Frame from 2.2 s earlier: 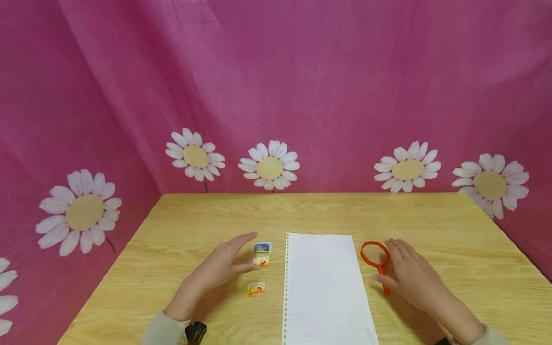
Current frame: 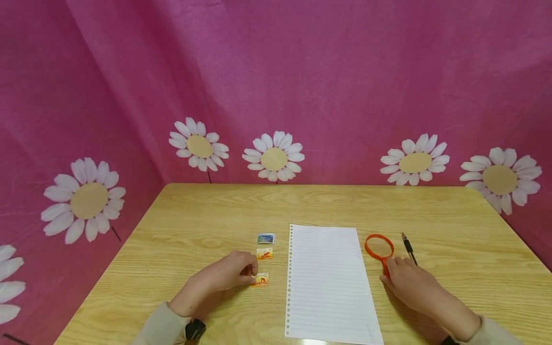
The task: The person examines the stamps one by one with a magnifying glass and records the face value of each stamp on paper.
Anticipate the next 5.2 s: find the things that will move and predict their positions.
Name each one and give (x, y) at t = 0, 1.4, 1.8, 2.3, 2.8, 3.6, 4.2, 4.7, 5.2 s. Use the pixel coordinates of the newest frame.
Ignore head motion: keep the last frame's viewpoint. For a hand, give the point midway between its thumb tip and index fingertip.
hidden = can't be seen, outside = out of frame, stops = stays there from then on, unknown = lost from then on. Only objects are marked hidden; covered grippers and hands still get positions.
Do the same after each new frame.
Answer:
orange magnifying glass: (381, 253) (385, 251) (385, 251) (386, 250) (383, 250) (376, 250) (373, 251) (369, 252) (366, 252)
right hand: (384, 271) (400, 264) (401, 264) (403, 265) (402, 264) (394, 260) (391, 259) (389, 261) (386, 262)

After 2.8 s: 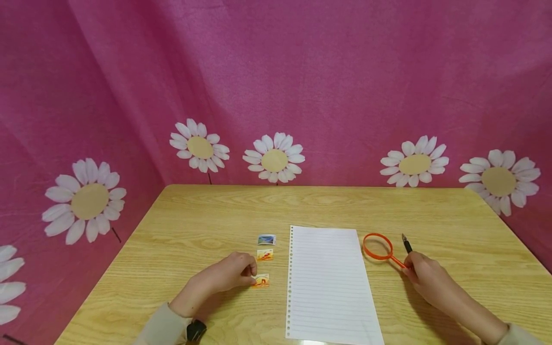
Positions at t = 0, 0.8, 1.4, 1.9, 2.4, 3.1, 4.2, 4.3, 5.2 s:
orange magnifying glass: (383, 251) (376, 251) (373, 252) (370, 253) (367, 253) (364, 254) (358, 255) (357, 255) (350, 257)
right hand: (403, 265) (395, 261) (391, 260) (389, 262) (386, 263) (383, 262) (375, 262) stops

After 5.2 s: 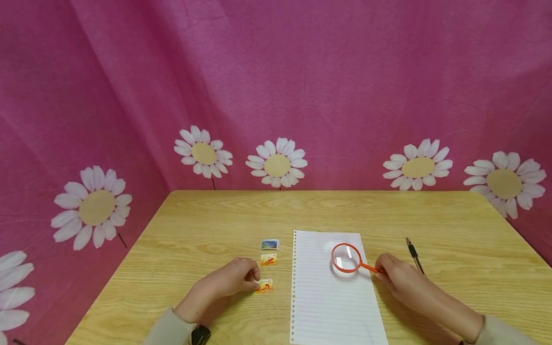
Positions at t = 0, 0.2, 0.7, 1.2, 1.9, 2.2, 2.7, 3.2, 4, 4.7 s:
orange magnifying glass: (354, 261) (350, 261) (346, 261) (341, 262) (333, 265) (331, 266) (325, 269) (321, 271) (315, 274) (310, 277)
right hand: (376, 268) (372, 268) (369, 268) (364, 266) (358, 269) (353, 269) (349, 272) (345, 273) (338, 275) (333, 276)

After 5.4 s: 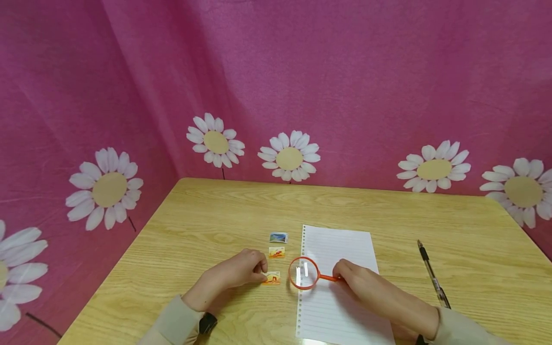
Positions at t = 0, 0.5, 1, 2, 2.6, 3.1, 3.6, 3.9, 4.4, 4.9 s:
orange magnifying glass: (311, 274) (304, 275) (300, 276) (293, 278) stops
right hand: (336, 276) (330, 275) (324, 275) (317, 275) stops

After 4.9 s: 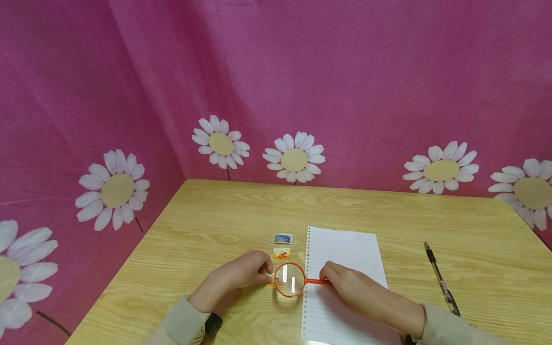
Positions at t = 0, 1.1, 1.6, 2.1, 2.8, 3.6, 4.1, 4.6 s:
orange magnifying glass: (298, 280) (307, 278) (313, 278) (319, 277) (329, 276) (342, 273) (351, 272) (367, 272)
right hand: (323, 278) (330, 276) (336, 276) (341, 276) (353, 277) (364, 276) (375, 273) (389, 276)

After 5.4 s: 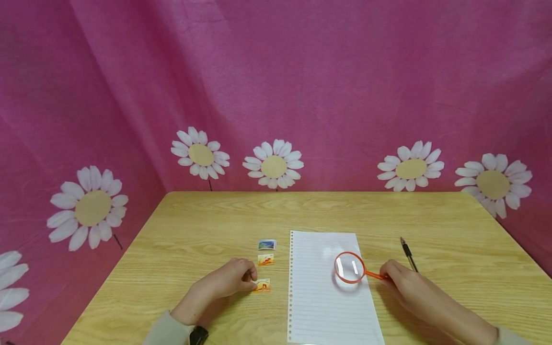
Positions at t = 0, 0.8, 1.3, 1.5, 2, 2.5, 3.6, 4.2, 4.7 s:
orange magnifying glass: (357, 270) (366, 268) (373, 268) (376, 267) (381, 266) (386, 263) (389, 256) stops
right hand: (377, 275) (387, 275) (395, 276) (398, 275) (404, 274) (404, 270) (408, 266) (407, 259) (408, 267)

